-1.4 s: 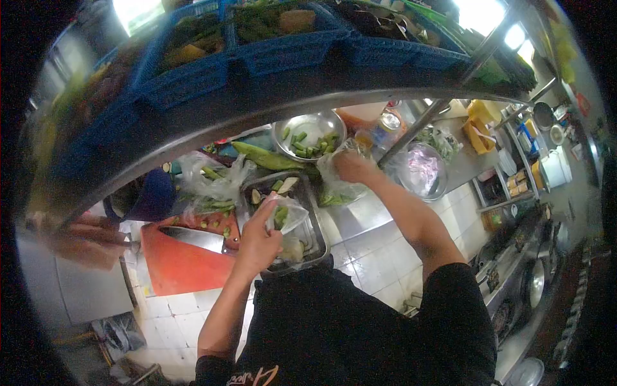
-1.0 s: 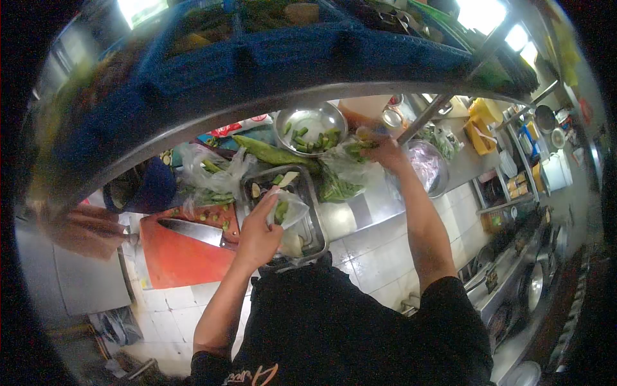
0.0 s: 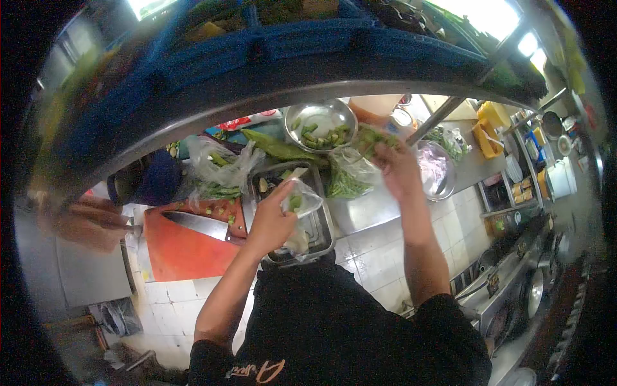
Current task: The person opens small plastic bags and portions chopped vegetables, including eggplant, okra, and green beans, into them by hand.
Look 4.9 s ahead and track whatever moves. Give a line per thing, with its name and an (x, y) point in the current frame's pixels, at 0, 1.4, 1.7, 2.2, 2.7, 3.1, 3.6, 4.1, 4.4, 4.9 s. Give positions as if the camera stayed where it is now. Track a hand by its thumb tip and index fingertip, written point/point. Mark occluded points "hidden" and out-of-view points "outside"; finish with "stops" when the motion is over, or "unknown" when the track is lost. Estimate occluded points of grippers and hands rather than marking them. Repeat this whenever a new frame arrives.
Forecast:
small clear plastic bag of mixed vegetables: (302, 208) (311, 224) (312, 219) (261, 202) (262, 209) (284, 259) (311, 226) (405, 210) (445, 255) (474, 230)
left hand: (289, 214)/(292, 183) (305, 226)/(301, 188) (320, 203)/(316, 193) (233, 177)/(247, 179) (240, 183)/(251, 185) (306, 232)/(310, 238) (322, 227)/(327, 220) (429, 210)/(429, 206) (457, 250)/(463, 242) (487, 215)/(488, 216)
right hand: (379, 145)/(377, 130) (278, 218)/(253, 172) (265, 210)/(244, 176) (305, 199)/(303, 188) (292, 229)/(288, 212) (305, 191)/(300, 177) (353, 241)/(352, 236) (410, 228)/(404, 227) (479, 241)/(472, 249) (490, 223)/(492, 214)

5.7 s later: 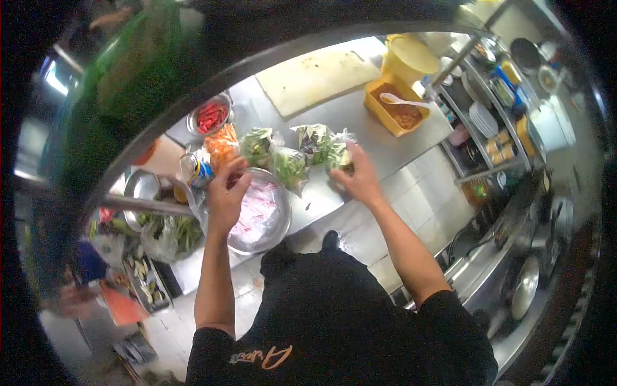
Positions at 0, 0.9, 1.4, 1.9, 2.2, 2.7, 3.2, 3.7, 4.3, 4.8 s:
small clear plastic bag: hidden (237, 222) (234, 231) (198, 278) (170, 298) (151, 314) (130, 313) (123, 329) (114, 327) (124, 318)
handful of eggplant wedges: (142, 270) (142, 270) (142, 270) (142, 270) (142, 270) (142, 270) (142, 270) (142, 270) (137, 268) (149, 291)
left hand: (248, 176)/(244, 160) (230, 234)/(225, 231) (237, 241)/(218, 234) (169, 256)/(179, 263) (160, 302)/(167, 296) (153, 321)/(153, 312) (128, 326)/(127, 326) (120, 335)/(117, 329) (111, 330)/(110, 327) (117, 316)/(119, 314)
right hand: (339, 169)/(346, 146) (354, 178)/(353, 154) (290, 227)/(280, 213) (201, 268)/(194, 251) (164, 292)/(166, 287) (140, 308)/(137, 302) (113, 263)/(114, 265) (123, 321)/(124, 318) (135, 279)/(127, 262) (152, 310)/(143, 300)

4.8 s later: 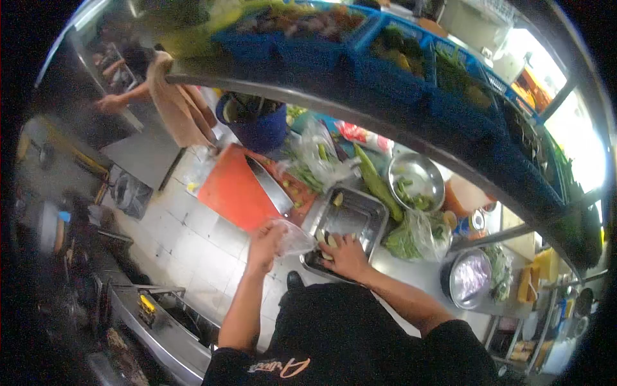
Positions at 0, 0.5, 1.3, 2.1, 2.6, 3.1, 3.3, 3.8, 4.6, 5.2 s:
small clear plastic bag: (292, 239) (301, 215) (335, 233) (347, 228) (353, 217) (306, 191) (306, 202) (328, 204) (358, 236) (364, 246)
handful of eggplant wedges: (330, 241) (340, 229) (362, 235) (364, 234) (345, 216) (295, 197) (292, 207) (314, 205) (349, 233) hidden
handful of eggplant wedges: (339, 255) (339, 255) (339, 255) (339, 255) (339, 255) (339, 255) (324, 260) (355, 266) (370, 273) (367, 248)
left hand: (281, 226)/(285, 226) (304, 205)/(308, 208) (356, 241)/(357, 229) (344, 238)/(347, 227) (339, 223)/(341, 205) (286, 198)/(289, 173) (289, 207)/(289, 184) (310, 205)/(313, 180) (341, 237)/(354, 214) (354, 259)/(366, 235)
right hand: (324, 263)/(322, 244) (340, 244)/(343, 225) (370, 226)/(362, 224) (361, 234)/(359, 223) (362, 218)/(363, 212) (333, 219)/(334, 211) (324, 260)/(324, 249) (352, 280)/(355, 273) (367, 267)/(362, 264) (371, 255)/(367, 241)

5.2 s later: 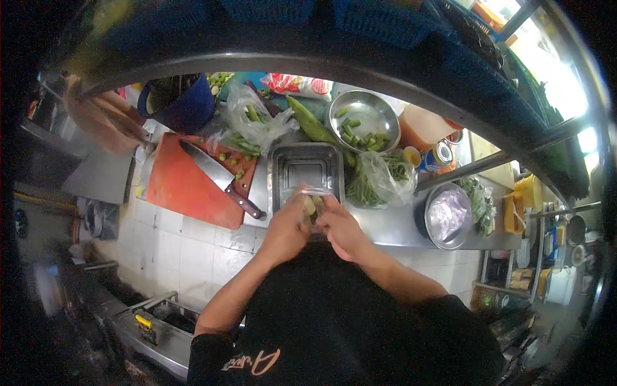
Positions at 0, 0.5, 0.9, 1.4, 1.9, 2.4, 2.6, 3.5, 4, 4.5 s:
small clear plastic bag: (310, 206) (299, 206) (294, 205) (296, 205) (296, 206) (306, 205) (309, 203) (298, 185) (304, 195) (302, 194)
handful of chopped okra: (366, 141) (366, 141) (366, 141) (357, 145) (367, 140) (334, 200) (326, 199) (305, 179) (310, 197) (308, 198)
few chopped okra pieces: hidden hidden hidden hidden (360, 130) (360, 130) (360, 130) (348, 131) (364, 130) (357, 125)
left hand: (304, 222)/(310, 192) (291, 213)/(286, 181) (284, 216)/(280, 185) (287, 215)/(284, 183) (287, 217)/(284, 186) (301, 212)/(296, 185) (310, 210)/(309, 184) (277, 193)/(281, 170) (282, 201)/(289, 172) (282, 201)/(289, 171)
right hand: (319, 215)/(311, 199) (363, 127)/(361, 126) (345, 127)/(348, 115) (346, 152)/(351, 138) (362, 126)/(360, 128) (341, 170)/(325, 176) (331, 182)/(316, 179) (348, 135)/(349, 126) (358, 137)/(357, 129) (357, 139)/(351, 125)

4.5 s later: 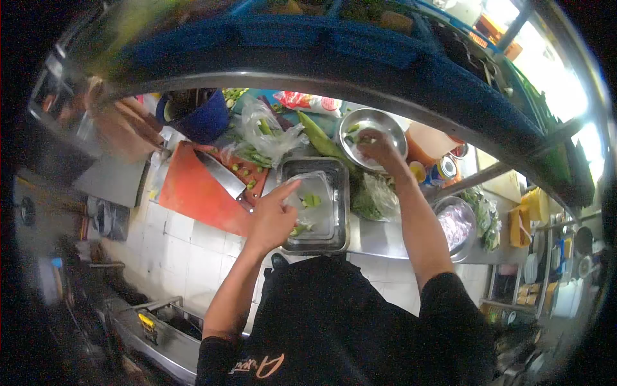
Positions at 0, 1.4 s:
small clear plastic bag: (308, 203) (324, 209)
handful of chopped okra: (310, 202) (326, 201)
left hand: (289, 208)/(297, 181) (302, 211)/(313, 196)
right hand: (363, 153)/(357, 140) (389, 200)/(387, 195)

